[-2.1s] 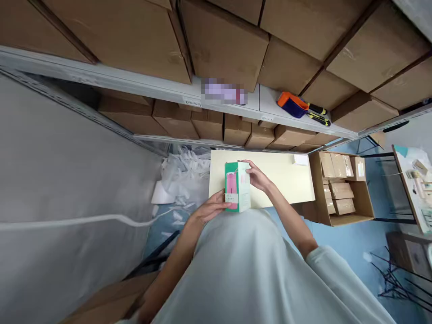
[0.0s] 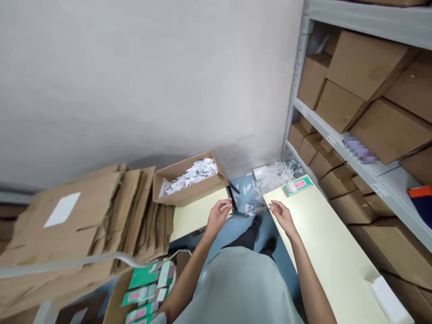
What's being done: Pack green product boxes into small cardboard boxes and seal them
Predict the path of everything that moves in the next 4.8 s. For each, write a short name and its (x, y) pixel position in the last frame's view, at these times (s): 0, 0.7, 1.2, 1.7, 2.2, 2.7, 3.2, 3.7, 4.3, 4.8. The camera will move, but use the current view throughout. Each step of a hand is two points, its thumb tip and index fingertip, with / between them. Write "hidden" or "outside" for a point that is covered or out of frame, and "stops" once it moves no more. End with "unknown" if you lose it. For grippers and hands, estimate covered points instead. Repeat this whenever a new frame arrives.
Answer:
small cardboard box with white label: (67, 216) (67, 216) (67, 216) (77, 219) (86, 221) (240, 193) (320, 223) (318, 236) (321, 235) (322, 232)
left hand: (233, 204)/(229, 205) (105, 257)/(113, 256) (33, 314)/(44, 303) outside/(22, 306) outside/(17, 286) (196, 208)/(203, 200) (302, 202)/(297, 194) (306, 203)/(306, 201) (316, 207)/(313, 194) (318, 215)/(316, 207)
right hand: (270, 208)/(271, 203) (175, 238)/(183, 227) (58, 286)/(84, 279) unknown

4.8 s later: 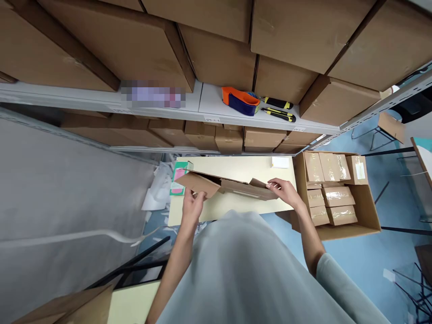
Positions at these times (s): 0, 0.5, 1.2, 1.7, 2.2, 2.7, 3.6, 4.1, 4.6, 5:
small cardboard box with white label: (229, 186) (228, 192) (219, 192) (237, 191) (237, 194) (239, 192) (236, 201) (237, 199) (234, 194) (235, 193)
left hand: (205, 192)/(200, 185) (195, 203)/(191, 198) (196, 188)/(196, 188) (199, 200)/(200, 202) (207, 197)/(198, 184) (216, 204)/(212, 189) (230, 223)/(221, 196) (228, 226)/(214, 192) (217, 194)/(211, 180) (214, 191)/(212, 185)
right hand: (268, 186)/(266, 187) (274, 190)/(273, 194) (253, 205)/(256, 209) (278, 183)/(280, 192) (266, 182)/(272, 179) (263, 167)/(266, 168) (268, 197)/(267, 191) (261, 195)/(262, 189) (266, 184)/(264, 179) (260, 189)/(261, 186)

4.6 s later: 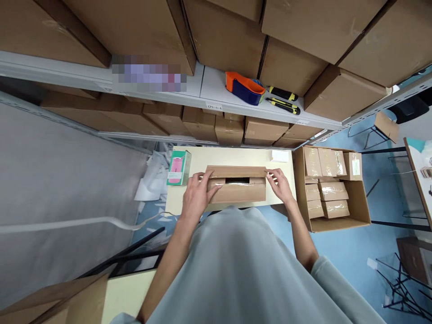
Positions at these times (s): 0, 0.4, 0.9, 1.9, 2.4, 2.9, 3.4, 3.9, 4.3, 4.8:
orange and blue tape dispenser: (245, 88) (245, 88) (245, 88) (245, 88) (245, 88) (245, 88) (236, 85) (235, 132) (241, 174) (242, 184)
left hand: (218, 184)/(212, 170) (215, 181)/(212, 175) (215, 174)/(210, 169) (222, 175)/(221, 174) (221, 174)/(215, 163) (231, 116)/(227, 101) (234, 99)/(236, 89) (234, 150)/(235, 144) (235, 189)/(238, 184) (226, 184)/(227, 176)
right hand: (268, 175)/(265, 171) (261, 180)/(262, 178) (259, 174)/(261, 165) (261, 173)/(259, 171) (258, 173)/(259, 166) (250, 116)/(252, 103) (246, 101)/(245, 89) (238, 146)/(238, 141) (237, 182)/(235, 176) (240, 197)/(242, 190)

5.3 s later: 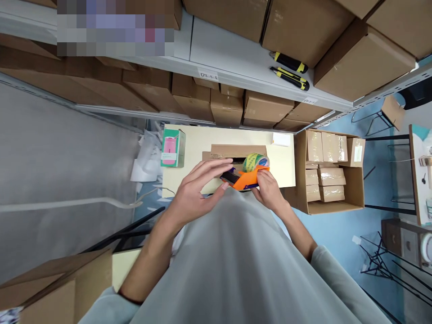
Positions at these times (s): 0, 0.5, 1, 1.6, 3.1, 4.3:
orange and blue tape dispenser: (246, 174) (248, 179) (244, 187) (233, 190) (238, 159) (241, 160)
left hand: (225, 181)/(235, 168) (224, 191)/(240, 183) (218, 192)/(240, 183) (217, 182)/(217, 171) (196, 161)/(191, 159) (223, 170)/(216, 158)
right hand: (251, 184)/(248, 182) (254, 184)/(250, 183) (249, 192)/(245, 194) (232, 202)/(243, 195) (233, 166)/(250, 163) (233, 168)/(249, 165)

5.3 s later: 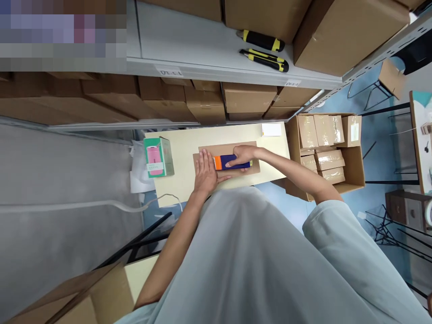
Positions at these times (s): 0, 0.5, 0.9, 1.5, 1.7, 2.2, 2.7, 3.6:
orange and blue tape dispenser: (232, 162) (281, 151) (280, 153) (270, 157) (274, 157) (289, 156) (282, 158) (193, 43)
left hand: (232, 173)/(209, 152) (233, 171)/(208, 151) (234, 169)/(206, 152) (236, 169)/(207, 152) (250, 169)/(231, 148) (284, 173)/(291, 154) (274, 175)/(288, 154) (204, 96)/(194, 65)
right hand: (223, 172)/(240, 168) (279, 157)/(285, 158) (280, 160)/(284, 158) (267, 162)/(268, 159) (272, 160)/(275, 160) (284, 161)/(293, 162) (272, 170)/(279, 169) (202, 53)/(198, 37)

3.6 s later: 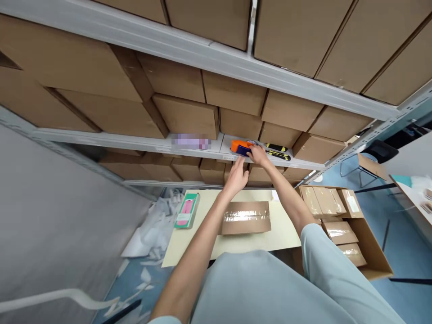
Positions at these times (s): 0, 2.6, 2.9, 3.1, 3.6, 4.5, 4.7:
small cardboard box with white label: (246, 218) (240, 211) (238, 201) (239, 209) (238, 203) (240, 212) (241, 215)
left hand: (245, 171)/(243, 158) (217, 198)/(221, 205) unknown
right hand: (247, 152)/(246, 147) (267, 197)/(261, 203) (271, 205)/(267, 204) (271, 211)/(264, 213) (247, 208)/(246, 201) (259, 214)/(264, 202) (260, 207)/(258, 200)

